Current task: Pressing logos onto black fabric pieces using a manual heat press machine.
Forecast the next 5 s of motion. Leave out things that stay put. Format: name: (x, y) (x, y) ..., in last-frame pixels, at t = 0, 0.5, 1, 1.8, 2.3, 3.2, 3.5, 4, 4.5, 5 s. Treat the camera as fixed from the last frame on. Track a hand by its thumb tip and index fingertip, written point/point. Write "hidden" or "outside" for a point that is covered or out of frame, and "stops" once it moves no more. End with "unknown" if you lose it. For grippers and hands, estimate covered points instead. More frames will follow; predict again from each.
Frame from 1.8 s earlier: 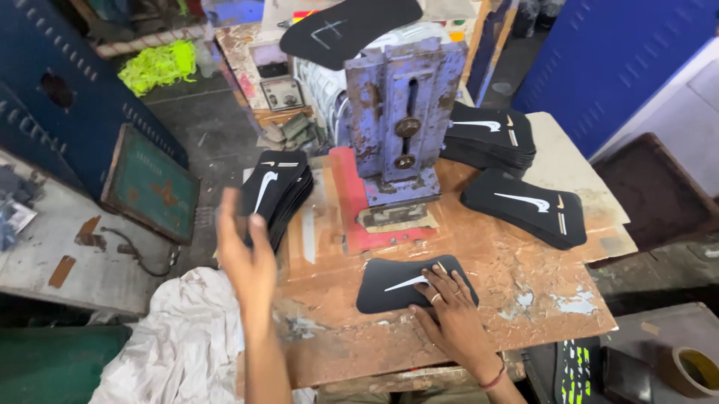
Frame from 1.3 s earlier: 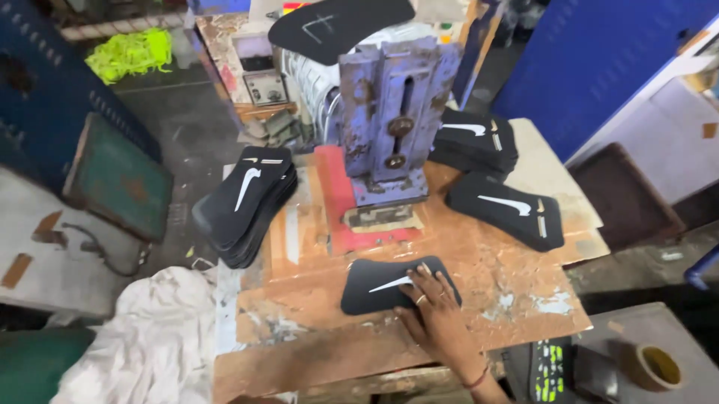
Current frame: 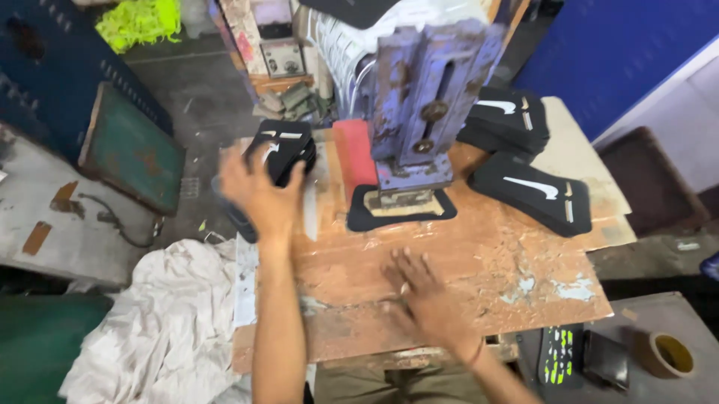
black fabric piece with white logo: (401, 209) (401, 209) (401, 209) (401, 209) (401, 209) (344, 168) (302, 147) (291, 139) (288, 136) (261, 153)
black fabric piece with white logo: (532, 191) (532, 191) (532, 191) (431, 263) (427, 259) (413, 245) (404, 207) stops
left hand: (303, 168)/(272, 149) (288, 192)/(238, 155) (288, 204)/(243, 166) (288, 161)/(267, 144) (352, 196)/(349, 185) (322, 168)/(323, 162) (257, 162)/(254, 155) (246, 158)/(241, 150) (244, 156)/(238, 147) (223, 176)/(211, 149)
right hand: (386, 306)/(387, 263) (400, 308)/(403, 274) (488, 241)/(505, 210) (425, 286)/(434, 270) (422, 285)/(431, 267) (381, 310)/(390, 260) (370, 265)/(376, 221) (387, 300)/(387, 258) (399, 303)/(398, 271) (516, 214)/(547, 180)

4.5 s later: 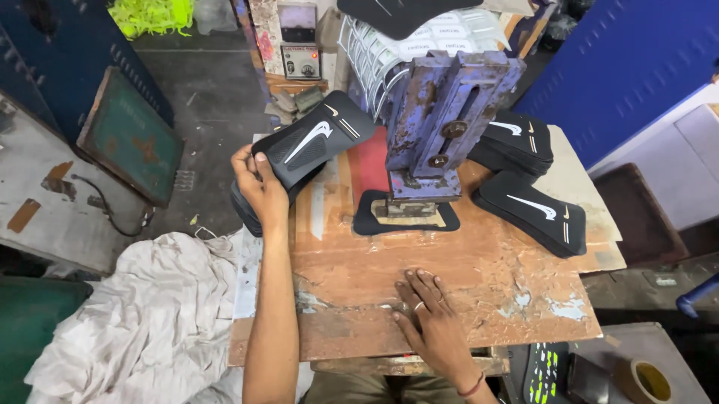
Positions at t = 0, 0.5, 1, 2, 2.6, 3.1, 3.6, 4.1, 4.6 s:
black fabric piece with white logo: (309, 140) (283, 153) (291, 169) (291, 169) (291, 169) hidden hidden hidden hidden
black fabric piece with white logo: (406, 214) (406, 214) (406, 214) (406, 214) (339, 162) (306, 149) (304, 146) (278, 158) (286, 167)
black fabric piece with white logo: (531, 210) (534, 211) (440, 281) (430, 279) (414, 229) (406, 223) stops
black fabric piece with white logo: hidden hidden (537, 216) (537, 216) (537, 216) (537, 216) (537, 216) (547, 210) (441, 286)
left hand: (260, 155)/(255, 146) (237, 172)/(229, 145) (265, 161)/(252, 140) (363, 211)/(361, 194) (299, 170)/(303, 162) (250, 159)/(248, 147) (248, 159)/(246, 147) (235, 179)/(226, 154) (278, 163)/(263, 143)
right hand: (397, 315)/(400, 283) (516, 238)/(548, 209) (432, 303)/(442, 285) (419, 303)/(428, 288) (376, 286)/(386, 243) (378, 288)/(384, 245) (391, 324)/(397, 284) (498, 256)/(517, 224) (428, 313)/(436, 288)

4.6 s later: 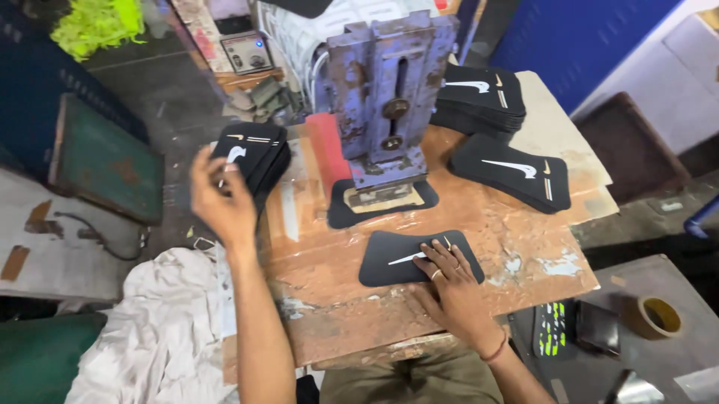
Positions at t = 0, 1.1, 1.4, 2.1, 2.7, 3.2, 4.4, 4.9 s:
black fabric piece with white logo: (383, 201) (383, 201) (383, 192) (255, 141) (252, 136) (211, 158) (236, 180) (236, 180)
black fabric piece with white logo: (419, 259) (413, 254) (410, 257) (381, 197) (375, 197) stops
black fabric piece with white logo: (511, 171) (511, 171) (511, 171) (511, 171) (511, 171) (511, 171) (419, 244) (414, 261)
left hand: (228, 165)/(205, 147) (335, 199)/(332, 180) (339, 186)/(335, 176) (206, 167)/(203, 158) (203, 167)/(200, 160) (182, 183)/(167, 163) (269, 155)/(245, 138) (339, 200)/(333, 182)
right hand: (413, 287)/(417, 260) (403, 278)/(409, 255) (375, 323)/(384, 273) (352, 260)/(354, 219) (380, 301)/(379, 266) (381, 292)/(376, 268) (412, 267)/(417, 243) (401, 289)/(407, 263)

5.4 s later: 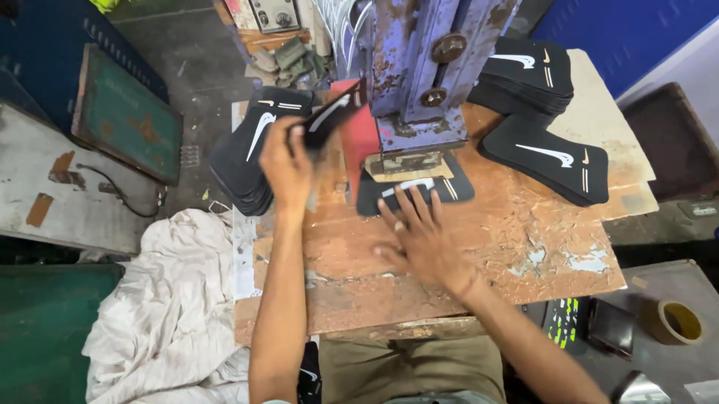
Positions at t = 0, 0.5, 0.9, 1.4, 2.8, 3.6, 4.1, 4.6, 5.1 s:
black fabric piece with white logo: (326, 118) (271, 92) (254, 94) (231, 99) (250, 108) (250, 108) hidden hidden hidden
black fabric piece with white logo: (415, 189) (401, 167) (401, 167) (401, 167) (401, 167) (290, 106) (270, 90) (260, 96) (248, 106)
black fabric piece with white logo: (546, 158) (546, 158) (546, 158) (546, 158) (546, 158) (405, 166) stops
left hand: (300, 128)/(301, 120) (219, 120)/(212, 111) (212, 122)/(205, 113) (213, 132)/(188, 98) (356, 168)/(354, 147) (241, 118)/(240, 106) (217, 119)/(211, 108) (210, 124)/(202, 112) (216, 133)/(197, 103)
right hand: (375, 253)/(382, 203) (368, 235)/(372, 192) (391, 282)/(392, 242) (416, 266)/(416, 231) (409, 259)/(417, 234) (363, 227)/(369, 182) (383, 267)/(382, 223) (395, 275)/(396, 237) (527, 165)/(560, 131)

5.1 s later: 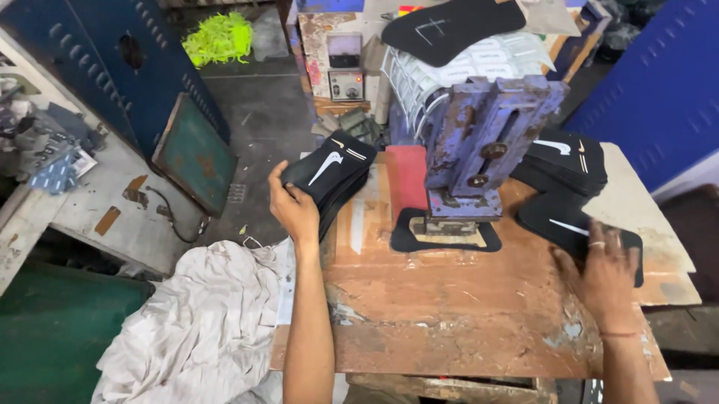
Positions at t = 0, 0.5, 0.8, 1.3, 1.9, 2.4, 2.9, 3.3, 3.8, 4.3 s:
black fabric piece with white logo: (445, 232) (445, 232) (445, 232) (445, 232) (397, 195) (347, 159) (342, 159) (343, 160) (334, 183) (334, 183)
black fabric piece with white logo: (579, 232) (463, 289) (464, 292) (464, 292) (446, 254) (443, 237) stops
black fabric piece with white logo: hidden (578, 234) (578, 234) (578, 234) (578, 234) (578, 234) (578, 234) (578, 234) (516, 275) (456, 296)
left hand: (289, 186)/(281, 162) (311, 176)/(299, 158) (339, 172)/(330, 156) (398, 231)/(397, 217) (367, 194)/(370, 187) (289, 179)/(286, 171) (290, 178)/(285, 170) (288, 186)/(280, 165) (296, 191)/(278, 164) (350, 178)/(338, 156)
right hand: (559, 251)/(591, 224) (452, 315)/(462, 287) (453, 312)/(461, 288) (448, 321)/(460, 295) (408, 311)/(419, 267) (406, 295)/(415, 256) (423, 339)/(427, 301) (448, 332)/(455, 297) (516, 315)/(521, 288) (445, 322)/(454, 312)

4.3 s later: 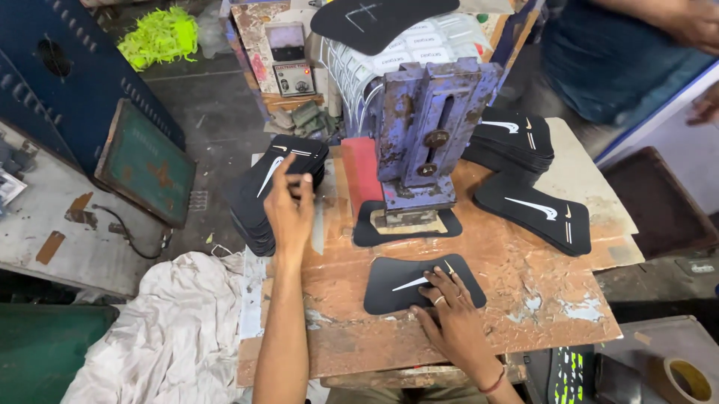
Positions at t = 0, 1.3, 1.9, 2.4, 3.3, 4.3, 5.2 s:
black fabric piece with white logo: (407, 224) (322, 175) (298, 158) (299, 161) (282, 188) stops
black fabric piece with white logo: (422, 284) (407, 234) (408, 232) (408, 232) (408, 232) (408, 232) (335, 178)
black fabric piece with white logo: (532, 210) (532, 210) (532, 210) (532, 210) (532, 210) (482, 235) (414, 235)
left hand: (306, 176)/(291, 155) (291, 189)/(291, 183) (252, 184)/(248, 176) (249, 186)/(243, 178) (310, 205)/(271, 178) (312, 199)/(304, 184) (295, 189)/(297, 183)
right hand: (416, 310)/(424, 299) (375, 296)/(379, 251) (389, 330)/(392, 284) (400, 337)/(405, 302) (420, 317)/(432, 291) (489, 264)/(483, 247) (377, 294)/(386, 249)

